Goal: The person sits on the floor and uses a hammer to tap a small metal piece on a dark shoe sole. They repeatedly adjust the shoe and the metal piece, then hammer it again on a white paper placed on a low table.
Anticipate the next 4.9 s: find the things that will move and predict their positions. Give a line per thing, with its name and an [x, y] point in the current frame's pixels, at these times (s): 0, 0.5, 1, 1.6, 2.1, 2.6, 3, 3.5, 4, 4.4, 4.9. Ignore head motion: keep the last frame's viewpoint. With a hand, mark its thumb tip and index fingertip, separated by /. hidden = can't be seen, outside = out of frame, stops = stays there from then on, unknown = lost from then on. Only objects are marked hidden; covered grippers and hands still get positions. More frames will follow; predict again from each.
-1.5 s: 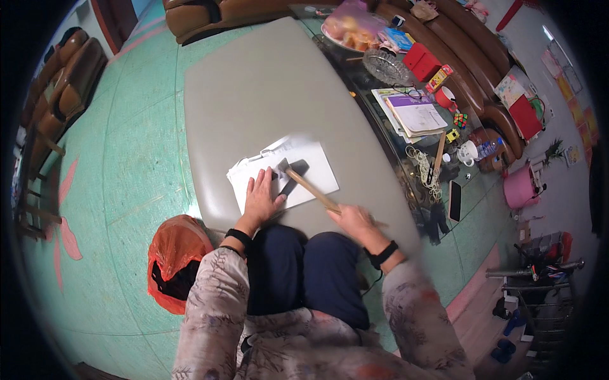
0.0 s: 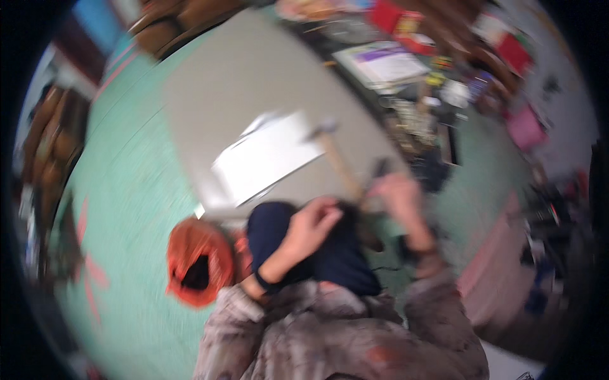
black fabric strap: [382, 171] [443, 171] [451, 171] [454, 171] [445, 167] hidden hidden hidden hidden hidden hidden
black fabric strap: hidden hidden hidden hidden [191, 272] [272, 262] [316, 258] [311, 228] [311, 220] stops
thin wooden stick: hidden hidden [465, 176] [460, 183] [452, 178] [315, 261] [336, 242] [332, 233] [330, 235] [354, 235] [352, 233]
left hand: [333, 214]/[332, 206] [207, 264]/[206, 266] [226, 261]/[218, 258] [217, 264]/[216, 264] [190, 280]/[187, 284] [258, 263]/[249, 264] [295, 260]/[292, 257] [310, 232]/[313, 222] [296, 216]/[300, 211] [301, 219]/[304, 216] [298, 215]/[302, 217]
right hand: [385, 189]/[380, 191] [449, 167]/[455, 164] [457, 183]/[463, 181] [454, 189]/[457, 189] [446, 183]/[449, 181] [346, 248]/[341, 230] [340, 246]/[344, 242] [324, 236]/[327, 226] [329, 237]/[340, 236] [327, 228]/[336, 230] [326, 227]/[333, 228]

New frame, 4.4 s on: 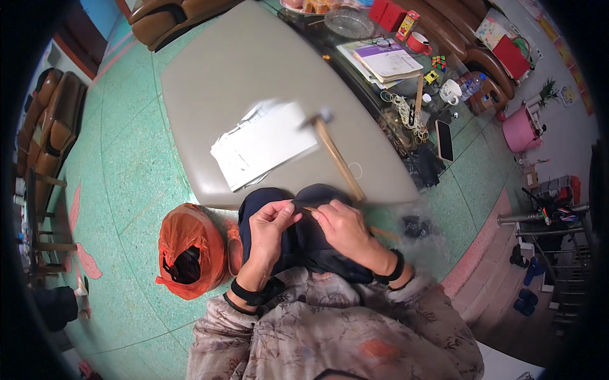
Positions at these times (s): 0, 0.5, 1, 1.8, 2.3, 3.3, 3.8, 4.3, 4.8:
black fabric strap: [301, 207] [300, 208] [299, 207] [303, 209] [300, 213] [299, 198] [293, 191] [304, 199] [304, 205]
thin wooden stick: [343, 221] [340, 219] [342, 221] [333, 217] [323, 220] [317, 204] [319, 199] [335, 200] [334, 206]
left hand: [290, 206]/[293, 203] [287, 202]/[291, 204] [287, 201]/[292, 202] [293, 203]/[296, 198] [289, 202]/[290, 203] [286, 188]/[287, 189] [280, 179]/[282, 180] [298, 199]/[299, 193] [291, 196]/[293, 196]
right hand: [316, 214]/[325, 216] [315, 214]/[322, 215] [311, 216]/[319, 218] [318, 210]/[319, 216] [312, 216]/[317, 221] [306, 200]/[311, 205] [313, 197]/[322, 194] [308, 195]/[310, 192] [313, 204]/[315, 194]

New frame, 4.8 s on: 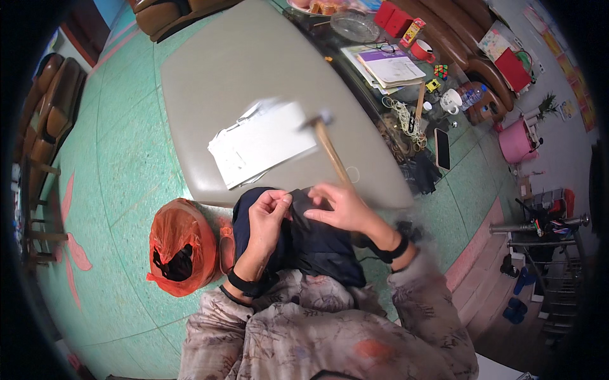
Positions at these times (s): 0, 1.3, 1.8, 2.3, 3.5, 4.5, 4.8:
black fabric strap: [301, 207] [301, 213] [302, 214] [304, 217] [315, 264] [324, 265] [324, 266]
thin wooden stick: [331, 209] hidden hidden hidden [353, 246] [363, 248] [365, 248]
left hand: [288, 197]/[291, 197] [288, 199]/[290, 202] [289, 204]/[292, 207] [291, 207]/[294, 208] [302, 255]/[302, 252] [310, 258]/[311, 256] [313, 260]/[313, 255]
right hand: [311, 206]/[312, 196] [315, 209]/[313, 204] [317, 207]/[317, 201] [317, 213]/[317, 206] [333, 258]/[326, 251] [340, 254]/[336, 245] [340, 258]/[335, 250]

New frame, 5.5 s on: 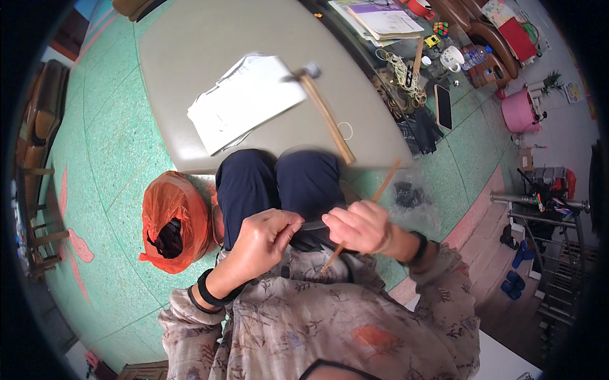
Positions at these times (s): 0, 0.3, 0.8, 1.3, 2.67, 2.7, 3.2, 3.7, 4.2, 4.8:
black fabric strap: [312, 233] [316, 234] [318, 217] [314, 214] [309, 216] [307, 215] [305, 214] [279, 179] stops
left hand: [298, 227]/[297, 221] [303, 228]/[304, 221] [297, 219]/[298, 214] [294, 213]/[296, 207] [302, 212]/[304, 206] [301, 211]/[303, 206] [300, 206]/[296, 193] [297, 190]/[296, 191] [299, 191]/[291, 188] [300, 195]/[291, 193]
right hand: [333, 229]/[329, 216] [338, 230]/[331, 224] [334, 219]/[338, 204] [329, 213]/[335, 204] [315, 209]/[321, 207] [315, 209]/[321, 207] [316, 207]/[320, 200] [313, 192]/[317, 186] [314, 191]/[317, 187] [311, 196]/[316, 190]

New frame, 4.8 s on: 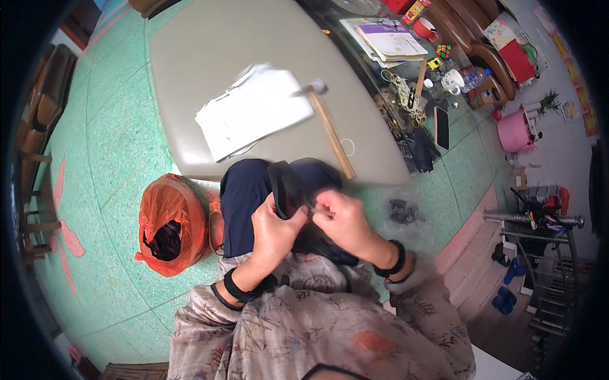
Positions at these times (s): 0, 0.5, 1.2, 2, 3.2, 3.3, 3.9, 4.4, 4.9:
black fabric strap: [288, 189] [290, 189] [286, 190] [278, 193] [307, 213] [307, 212] [310, 213] [312, 208] [310, 214]
left hand: [306, 206]/[297, 204] [307, 207]/[299, 201] [303, 210]/[298, 208] [301, 199]/[300, 199] [288, 218]/[292, 208] [288, 216]/[291, 208] [291, 214]/[294, 207] [299, 210]/[300, 198] [302, 213]/[306, 207]
right hand: [316, 208]/[321, 202] [315, 212]/[322, 206] [313, 209]/[319, 207] [312, 202]/[319, 204] [325, 211]/[328, 205] [324, 212]/[328, 204] [321, 219]/[329, 207] [328, 210]/[335, 206] [322, 209]/[333, 210]

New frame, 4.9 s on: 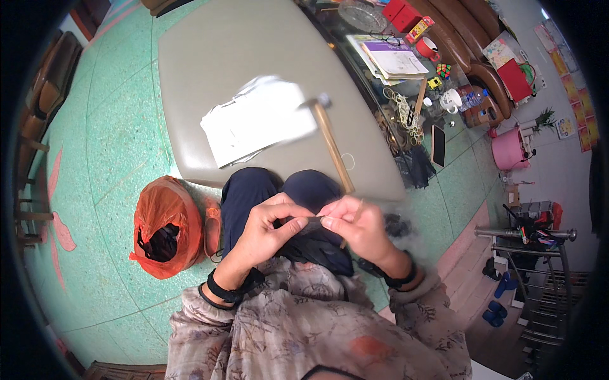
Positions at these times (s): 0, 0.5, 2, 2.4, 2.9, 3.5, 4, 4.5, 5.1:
black fabric strap: [313, 223] [317, 228] [320, 205] [325, 211] [329, 217] [326, 217] [328, 221] [328, 224] [320, 227]
thin wooden stick: [346, 236] hidden [348, 218] [364, 202] hidden hidden hidden hidden [348, 233]
left hand: [306, 222]/[310, 216] [309, 230]/[305, 223] [318, 202]/[320, 192] [304, 209]/[309, 204] [322, 218]/[322, 210] [320, 215]/[321, 210] [319, 220]/[317, 215] [313, 223]/[313, 215] [317, 222]/[311, 209]
right hand: [325, 219]/[336, 221] [323, 228]/[326, 221] [327, 194]/[328, 196] [342, 197]/[342, 201] [338, 210]/[337, 206] [334, 209]/[334, 207] [341, 210]/[341, 204] [341, 216]/[344, 211] [340, 227]/[343, 220]

